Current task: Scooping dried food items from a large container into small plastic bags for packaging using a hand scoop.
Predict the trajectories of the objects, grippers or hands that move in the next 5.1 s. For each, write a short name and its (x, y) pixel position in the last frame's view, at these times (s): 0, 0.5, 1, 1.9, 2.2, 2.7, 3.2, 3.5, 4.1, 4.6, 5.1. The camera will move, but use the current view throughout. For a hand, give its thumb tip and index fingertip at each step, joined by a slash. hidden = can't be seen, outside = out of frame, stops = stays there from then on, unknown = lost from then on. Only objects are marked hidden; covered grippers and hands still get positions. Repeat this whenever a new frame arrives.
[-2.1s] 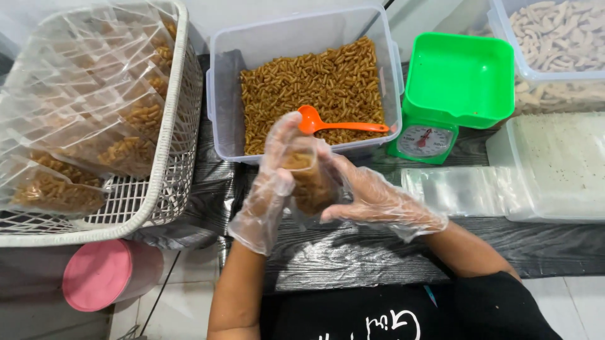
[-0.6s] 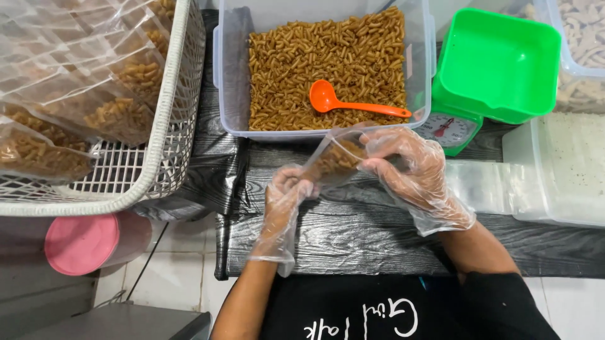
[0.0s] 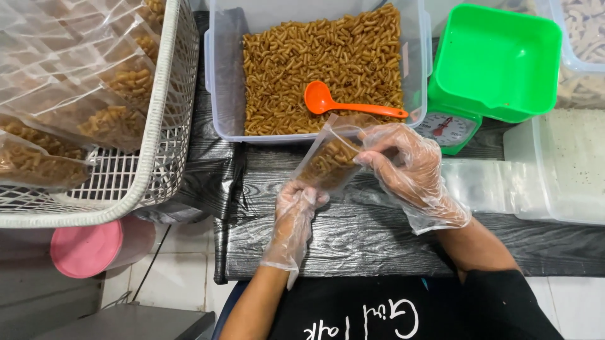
clear plastic bag of dried snacks: (333, 158) (340, 159) (336, 162) (357, 173) (364, 172) (361, 175) (364, 174) (366, 177) (355, 175) (329, 170) (341, 169)
left hand: (314, 184)/(308, 184) (308, 189)/(301, 181) (303, 187)/(305, 182) (340, 204)/(333, 182) (352, 211)/(342, 185) (342, 203)/(366, 126) (353, 213)/(354, 172) (344, 220)/(340, 191) (335, 196)/(338, 188) (319, 185)/(325, 167) (328, 186)/(324, 166)
right hand: (355, 150)/(365, 150) (368, 144)/(375, 147) (372, 141)/(377, 144) (385, 141)/(390, 145) (389, 136)/(397, 140) (408, 138)/(405, 149) (399, 141)/(403, 146) (403, 136)/(406, 144) (383, 155)/(387, 161) (338, 166)/(335, 163) (379, 161)/(377, 138)

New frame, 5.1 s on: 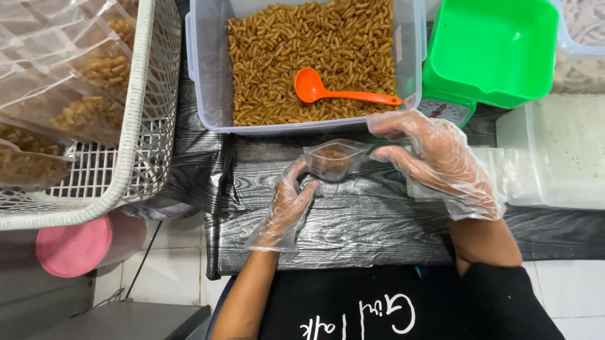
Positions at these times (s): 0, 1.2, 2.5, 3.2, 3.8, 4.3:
clear plastic bag of dried snacks: (334, 161) (341, 170) (512, 28) (502, 29) stops
orange plastic scoop: (327, 93) (327, 93) (327, 93) (327, 93) (320, 92) (297, 96)
left hand: (321, 179)/(317, 158) (325, 175)/(325, 174) (491, 11)/(486, 7) (276, 86)/(265, 65) (268, 87)/(256, 69) (260, 87)/(257, 72)
right hand: (374, 152)/(371, 128) (368, 163)/(363, 162) (573, 13)/outside (454, 114)/(449, 99) (352, 106)/(356, 85) (348, 90)/(334, 86)

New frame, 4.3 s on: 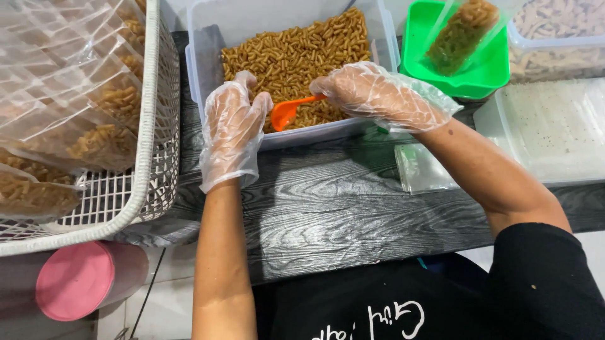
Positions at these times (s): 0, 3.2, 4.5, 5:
orange plastic scoop: (293, 107) (385, 27) (317, 104) (317, 104)
left hand: (261, 100)/(256, 88) (277, 102)/(268, 83) (278, 100)/(264, 82) (280, 96)/(264, 79)
right hand: (338, 98)/(325, 96) (453, 37)/(449, 32) (412, 52)/(397, 36) unknown

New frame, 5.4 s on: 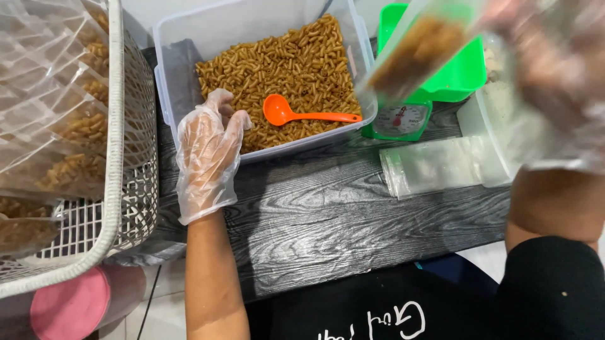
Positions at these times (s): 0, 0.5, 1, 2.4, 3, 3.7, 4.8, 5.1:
clear plastic bag of dried snacks: (421, 52) (298, 188) (305, 185) (311, 187) (288, 209) outside outside (62, 180)
left hand: (245, 114)/(232, 97) (290, 199)/(279, 168) (301, 195)/(296, 184) (304, 189)/(302, 191) (280, 198)/(289, 197) (28, 250)/outside (103, 232)/(88, 211) (86, 224)/(96, 209)
right hand: (514, 48)/(520, 30) (305, 195)/(308, 188) (319, 183)/(319, 173) (313, 184)/(318, 182) (307, 194)/(308, 195) outside/(15, 147) outside (126, 191)/(109, 191)

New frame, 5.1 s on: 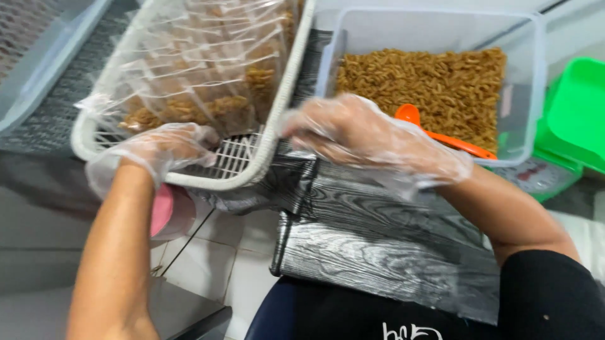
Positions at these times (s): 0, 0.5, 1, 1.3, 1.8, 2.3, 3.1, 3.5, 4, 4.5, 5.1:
orange plastic scoop: (416, 121) (416, 121) (416, 121) (416, 121) (416, 121) (416, 121) (411, 119) (404, 118) (393, 71) (422, 114) (423, 124)
clear plastic bag: hidden hidden (573, 220) (572, 224) (485, 214) (462, 209) (423, 63) (395, 81) (391, 83) (393, 84) (399, 89)
left hand: (210, 156)/(216, 147) (259, 140)/(252, 126) (544, 261)/(545, 200) (523, 260)/(540, 200) (456, 246)/(469, 189) (479, 250)/(457, 171) (460, 79)/(421, 15) (407, 107)/(393, 42) (400, 107)/(381, 42) (401, 114)/(382, 45) (404, 124)/(393, 59)
right hand: (293, 138)/(278, 133) (550, 226)/(542, 210) outside/(604, 224) outside (570, 223)/(558, 198) (489, 214)/(482, 190) (449, 127)/(451, 118) (452, 132)/(452, 129) (435, 75)/(420, 71) (463, 114)/(461, 103) (472, 100)/(476, 96)

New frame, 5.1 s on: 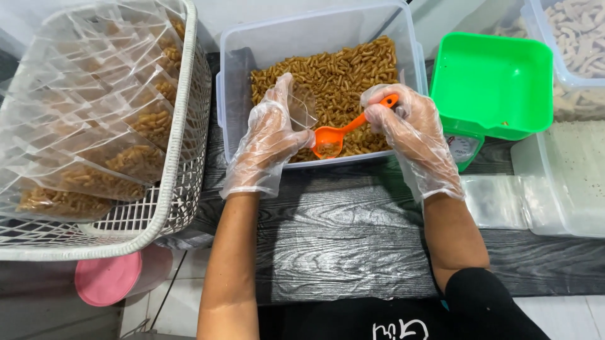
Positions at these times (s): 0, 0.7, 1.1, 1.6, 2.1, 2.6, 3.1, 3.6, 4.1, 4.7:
orange plastic scoop: (343, 132) (336, 109) (319, 111) (355, 92) (351, 123) (355, 134) (352, 124) (331, 107) (355, 104) (358, 133)
clear plastic bag: (301, 109) (309, 117) (307, 126) (308, 118) stops
left hand: (313, 142)/(290, 80) (318, 146)/(302, 88) (313, 145)/(298, 88) (315, 143)/(300, 88) (317, 144)/(302, 89) (318, 142)/(304, 88) (318, 144)/(304, 90) (326, 141)/(306, 90) (315, 146)/(303, 92) (317, 146)/(303, 90)
right hand: (365, 109)/(369, 104) (347, 131)/(353, 122) (330, 152)/(320, 141) (383, 105)/(368, 99) (371, 115)/(363, 110) (371, 110)/(370, 100) (380, 103)/(372, 108) (342, 152)/(334, 133) (369, 120)/(359, 111) (370, 123)/(366, 125)

